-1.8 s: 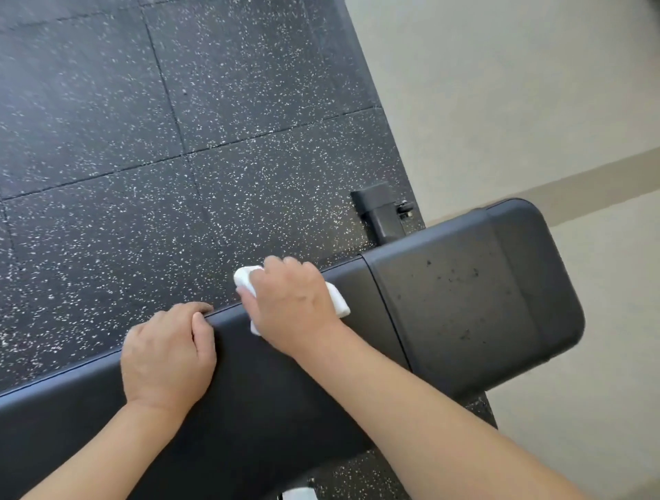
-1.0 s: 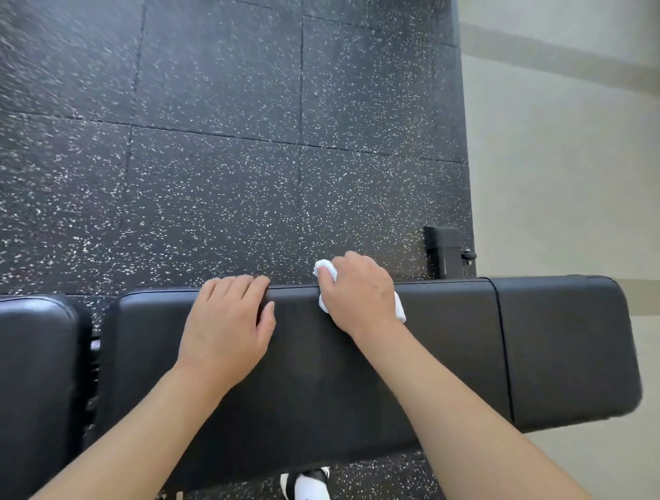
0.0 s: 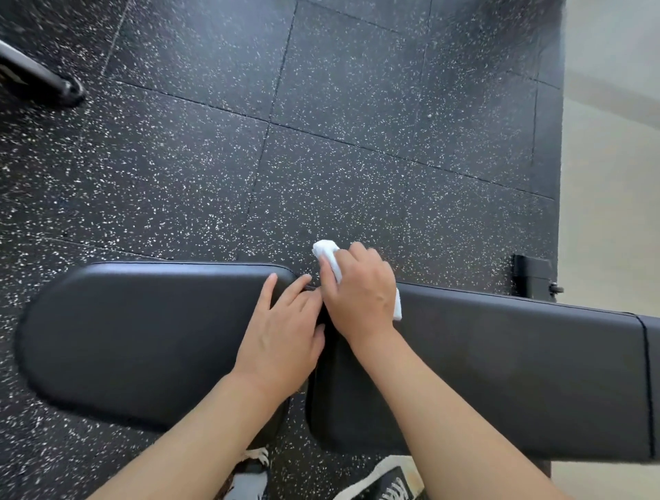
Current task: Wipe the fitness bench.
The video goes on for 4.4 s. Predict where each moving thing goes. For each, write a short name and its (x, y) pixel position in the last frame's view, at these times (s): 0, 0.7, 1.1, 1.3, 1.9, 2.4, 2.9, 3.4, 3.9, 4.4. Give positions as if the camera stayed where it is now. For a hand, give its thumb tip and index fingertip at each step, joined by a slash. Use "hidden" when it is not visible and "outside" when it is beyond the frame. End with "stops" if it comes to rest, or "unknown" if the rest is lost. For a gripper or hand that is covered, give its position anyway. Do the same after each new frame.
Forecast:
white cleaning cloth: (353, 278) (509, 372) (613, 447) (634, 473) (633, 463) (579, 476) (648, 479) (655, 476) (588, 474) (638, 479)
left hand: (315, 329)/(316, 301) (472, 376)/(486, 337) (584, 428)/(600, 405) (622, 429)/(631, 403) (611, 417)/(637, 399) (606, 416)/(634, 399) (596, 410)/(626, 393) (595, 411)/(623, 392) (605, 417)/(629, 398) (603, 415)/(630, 397)
right hand: (330, 256)/(341, 277) (500, 360)/(505, 347) (610, 435)/(612, 422) (631, 462)/(635, 449) (643, 463)/(630, 458) (586, 476)/(574, 472) (650, 477)/(645, 479) outside/(648, 477) (590, 472)/(581, 473) (643, 478)/(631, 481)

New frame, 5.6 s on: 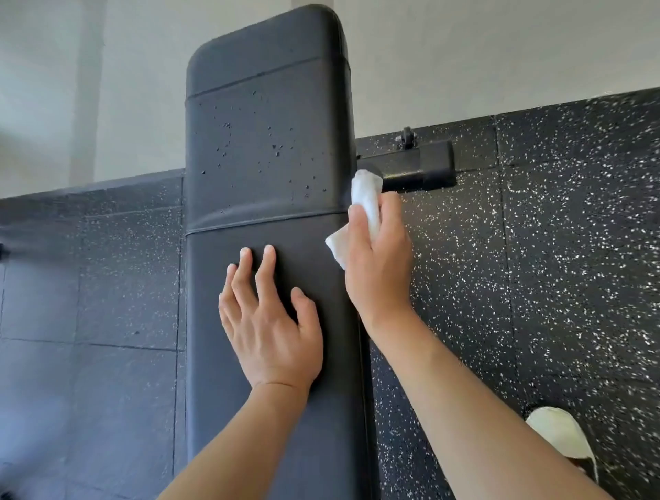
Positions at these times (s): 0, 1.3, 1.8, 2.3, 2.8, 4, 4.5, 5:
white cleaning cloth: (362, 218) (374, 426) (376, 373) (368, 305) (377, 449) (381, 458) outside outside
left hand: (291, 293)/(267, 252) (307, 463)/(294, 408) (307, 461)/(295, 406) (308, 461)/(295, 405) (307, 461)/(293, 406) (306, 466)/(294, 408) (304, 469)/(294, 411) outside/(302, 455)
right hand: (362, 208)/(368, 224) (370, 419)/(378, 436) (379, 366)/(379, 385) (366, 294)/(373, 310) (375, 439)/(381, 452) (382, 454)/(387, 465) (384, 494)/outside outside

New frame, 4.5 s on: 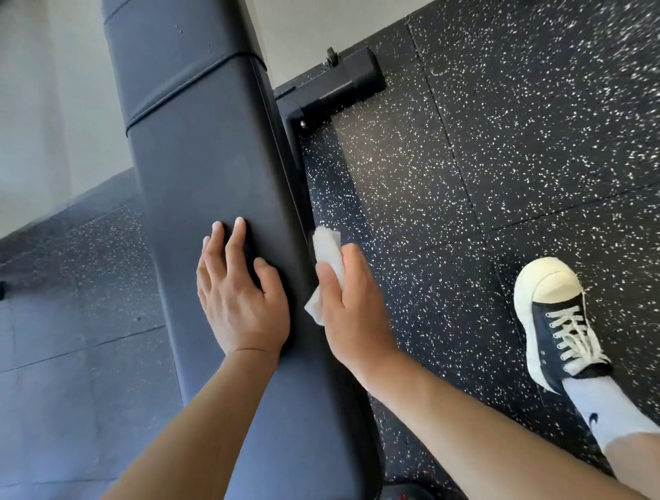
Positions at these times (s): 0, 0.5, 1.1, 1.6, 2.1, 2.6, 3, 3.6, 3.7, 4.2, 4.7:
white cleaning cloth: (327, 273) (347, 341) (318, 256) (342, 358) (241, 187) (224, 179) (199, 269) (159, 176) (151, 190) (200, 109) (182, 54)
left hand: (253, 264)/(236, 224) (271, 293)/(251, 258) (279, 345)/(262, 300) (279, 345)/(262, 300) (279, 344)/(260, 302) (287, 348)/(263, 300) (296, 351)/(273, 302) (176, 260)/(162, 239) (164, 250)/(150, 230) (143, 156)/(125, 162) (125, 127)/(143, 145)
right hand: (324, 263)/(334, 275) (346, 338)/(351, 350) (316, 248)/(325, 261) (335, 360)/(341, 351) (210, 202)/(204, 182) (216, 187)/(210, 183) (200, 282)/(178, 277) (167, 202)/(134, 185) (155, 209)/(136, 202) (210, 119)/(179, 131) (173, 75)/(161, 69)

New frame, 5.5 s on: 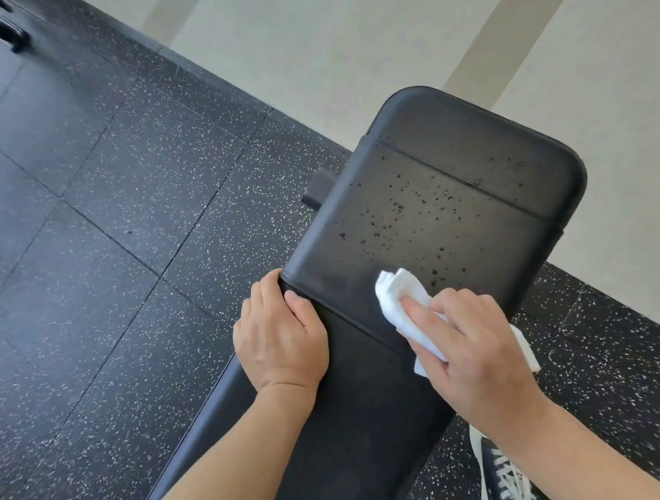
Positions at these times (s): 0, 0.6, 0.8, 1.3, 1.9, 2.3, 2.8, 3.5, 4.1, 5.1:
white cleaning cloth: (441, 324) (467, 310) (443, 293) (349, 269) (333, 210) (452, 294) (340, 199) (447, 202) (479, 247) (466, 223)
right hand: (420, 319)/(411, 298) (448, 306)/(432, 280) (423, 284)/(408, 269) (329, 272)/(324, 259) (307, 209)/(310, 210) (440, 290)/(429, 269) (317, 196)/(318, 198) (423, 190)/(421, 184) (460, 241)/(446, 225) (443, 219)/(441, 208)

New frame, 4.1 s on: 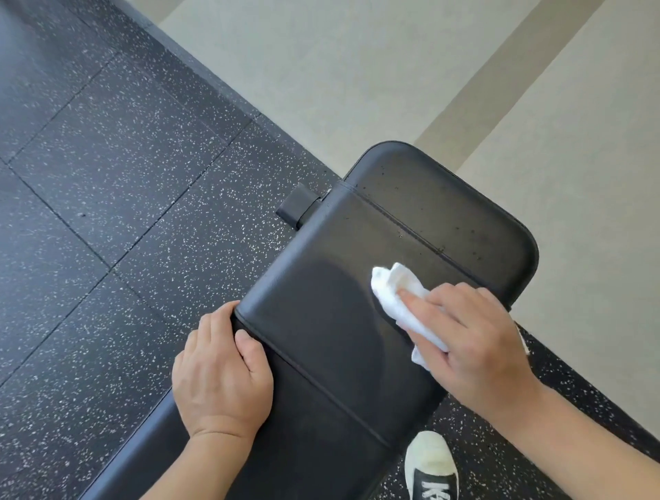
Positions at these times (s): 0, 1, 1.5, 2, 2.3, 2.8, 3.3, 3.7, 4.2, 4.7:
white cleaning cloth: (433, 314) (426, 288) (411, 398) (328, 321) (339, 306) (258, 304) (266, 281) (336, 226) (368, 244) (463, 340)
left hand: (242, 332)/(238, 311) (242, 332)/(241, 312) (244, 332)/(238, 310) (241, 334)/(239, 320) (243, 333)/(240, 318) (240, 334)/(240, 330) (243, 332)/(238, 323) (243, 334)/(236, 314) (243, 333)/(236, 305) (258, 342)/(298, 290)
right hand: (417, 306)/(407, 286) (404, 280)/(404, 268) (406, 399)/(384, 375) (312, 325)/(302, 311) (328, 312)/(311, 289) (216, 312)/(231, 295) (214, 283)/(241, 285) (305, 217)/(320, 209) (338, 233)/(348, 214) (441, 333)/(444, 314)

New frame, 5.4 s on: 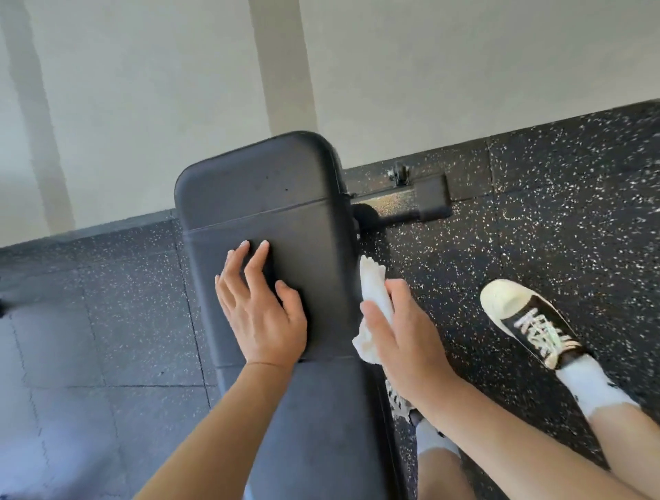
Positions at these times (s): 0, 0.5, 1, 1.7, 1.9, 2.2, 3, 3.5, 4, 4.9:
white cleaning cloth: (374, 309) (361, 260) (341, 181) (334, 189) (314, 169) (343, 210) (191, 190) (238, 190) (268, 189) (272, 181)
left hand: (274, 285)/(262, 248) (276, 287)/(263, 248) (277, 286)/(262, 249) (278, 285)/(263, 247) (277, 282)/(263, 248) (229, 274)/(202, 244) (232, 276)/(205, 244) (230, 275)/(206, 244) (231, 276)/(207, 253) (232, 276)/(208, 251)
right hand: (368, 304)/(376, 307) (357, 251)/(372, 267) (339, 166)/(351, 182) (322, 183)/(339, 186) (303, 166)/(315, 164) (331, 213)/(353, 215) (154, 205)/(170, 197) (207, 205)/(225, 201) (235, 205)/(248, 191) (243, 187)/(262, 182)

